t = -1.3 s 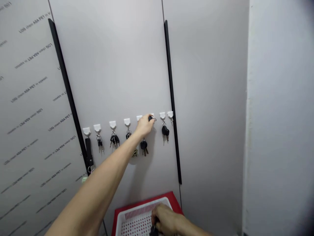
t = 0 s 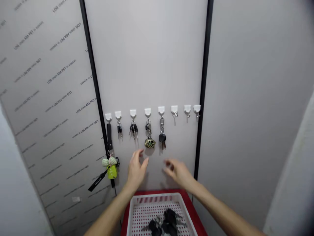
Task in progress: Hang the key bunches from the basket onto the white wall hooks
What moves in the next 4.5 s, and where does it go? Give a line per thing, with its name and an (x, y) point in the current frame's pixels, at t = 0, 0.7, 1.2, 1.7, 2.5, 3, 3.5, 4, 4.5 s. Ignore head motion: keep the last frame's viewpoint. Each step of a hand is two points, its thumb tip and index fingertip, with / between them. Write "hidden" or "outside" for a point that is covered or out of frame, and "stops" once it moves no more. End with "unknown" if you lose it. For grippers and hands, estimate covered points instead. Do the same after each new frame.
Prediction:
key bunch with round green ornament: (149, 138) (152, 135) (145, 132) (143, 137) (138, 147) (149, 226) (144, 235) stops
black keys with silver carabiner: (162, 136) (155, 134) (153, 138) (159, 145) (158, 138) (157, 214) hidden hidden hidden
small black keys on ring: (119, 129) (119, 129) (119, 129) (119, 129) (119, 129) (119, 129) (117, 122) (114, 115) (116, 116)
bunch of several black-headed keys: (133, 128) (133, 128) (133, 128) (133, 128) (133, 128) (133, 128) (132, 128) (131, 127) (129, 118)
left hand: (147, 160)/(145, 152) (150, 124)/(152, 126) (147, 118)/(147, 122) unknown
right hand: (166, 170)/(164, 168) (153, 126)/(155, 130) (153, 132)/(156, 137) (158, 136)/(161, 142) (156, 134)/(155, 136) (158, 201)/(158, 209) (131, 129)/(135, 123) (130, 132)/(134, 129) (130, 122)/(131, 120)

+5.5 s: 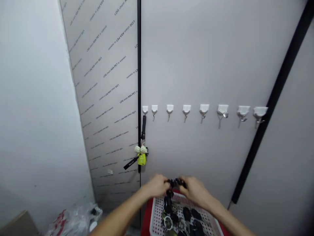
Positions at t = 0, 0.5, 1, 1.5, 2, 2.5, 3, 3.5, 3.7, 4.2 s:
black strap keychain with green charms: (142, 150) (143, 150) (144, 140) (173, 198) (178, 195) (178, 199) stops
left hand: (168, 184)/(168, 191) (144, 131)/(142, 129) (143, 117)/(144, 121) (169, 170)/(172, 174) (182, 220)/(190, 224) (182, 165)/(184, 184) (184, 136)/(192, 158) (178, 170)/(178, 182) (169, 196)/(169, 201) (175, 217)/(175, 218)
right hand: (181, 185)/(179, 186) (184, 203)/(181, 205) (189, 207)/(187, 209) (197, 213)/(196, 216) (200, 202)/(198, 208) (208, 164)/(208, 184) (223, 141)/(215, 162) (191, 173)/(198, 189) (198, 205)/(205, 217) (197, 231)/(194, 223)

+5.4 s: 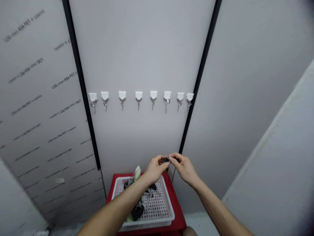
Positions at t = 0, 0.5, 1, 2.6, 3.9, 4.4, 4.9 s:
black key bunch with red mark: (153, 187) (153, 187) (153, 187) (147, 184) (181, 114) (180, 115) (178, 115)
large black key bunch: (165, 160) (188, 113) (186, 113) (188, 115) stops
left hand: (168, 165)/(170, 160) (191, 119)/(186, 113) (188, 123)/(184, 115) (156, 189)/(155, 182) (182, 109)/(180, 109) (181, 113)/(181, 115) (147, 156)/(148, 152)
right hand: (170, 158)/(168, 161) (195, 107)/(194, 109) (194, 107)/(192, 108) (155, 188)/(154, 187) (186, 103)/(180, 102) (184, 106)/(179, 106) (175, 136)/(173, 132)

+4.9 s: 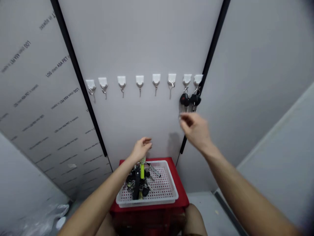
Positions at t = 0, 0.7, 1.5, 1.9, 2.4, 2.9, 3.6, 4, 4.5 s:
black keys with silver carabiner: (153, 172) (149, 173) (150, 173) (157, 166) (158, 157) (158, 155) (173, 89) (169, 97) (170, 98)
left hand: (151, 144)/(152, 140) (137, 174)/(141, 169) (136, 172)/(139, 169) (147, 173)/(149, 166) (157, 163)/(158, 162) (160, 161)/(161, 157) (171, 89)/(172, 87) (168, 101)/(169, 99) (131, 162)/(132, 157)
right hand: (180, 122)/(177, 119) (149, 178)/(149, 175) (158, 168)/(156, 172) (165, 158)/(165, 160) (168, 152)/(167, 152) (164, 155)/(160, 158) (178, 80)/(173, 81) (176, 89)/(171, 90) (153, 169)/(150, 169)

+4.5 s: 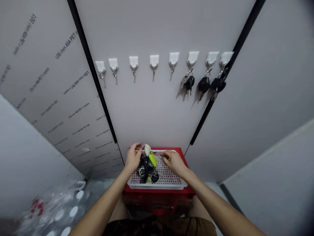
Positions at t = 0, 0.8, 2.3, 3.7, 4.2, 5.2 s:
black strap keychain with green charms: (150, 157) (149, 156) (150, 158) (146, 157) (147, 150) (151, 89)
small black keys on ring: (155, 177) (154, 176) (172, 82) (170, 85) stops
left hand: (142, 149)/(143, 145) (144, 159)/(146, 152) (174, 75)/(178, 78) (142, 183)/(148, 170) (152, 154)/(152, 144) (149, 102)/(148, 92)
right hand: (164, 157)/(160, 157) (156, 175)/(156, 175) (178, 69)/(173, 68) (147, 151)/(146, 154) (150, 136)/(151, 140) (156, 68)/(156, 74)

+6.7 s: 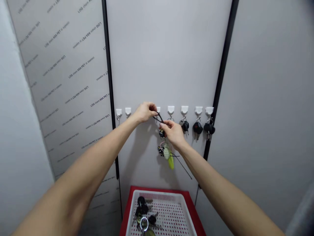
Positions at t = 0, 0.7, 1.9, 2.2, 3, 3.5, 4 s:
black strap keychain with green charms: (166, 150) (159, 153) (155, 154) stops
key bunch with round green ornament: (146, 228) (146, 228) (145, 229) (144, 218) (141, 128) (142, 132) (142, 132)
left hand: (156, 115)/(156, 114) (147, 128)/(152, 124) (139, 206)/(144, 207) (142, 207)/(147, 211) (139, 121)/(139, 124) (134, 142)/(134, 137) (135, 206)/(140, 200)
right hand: (160, 124)/(160, 124) (158, 136)/(157, 134) (146, 222)/(145, 224) (145, 206)/(146, 210) (144, 119)/(142, 116) (145, 145)/(142, 138) (141, 204)/(141, 206)

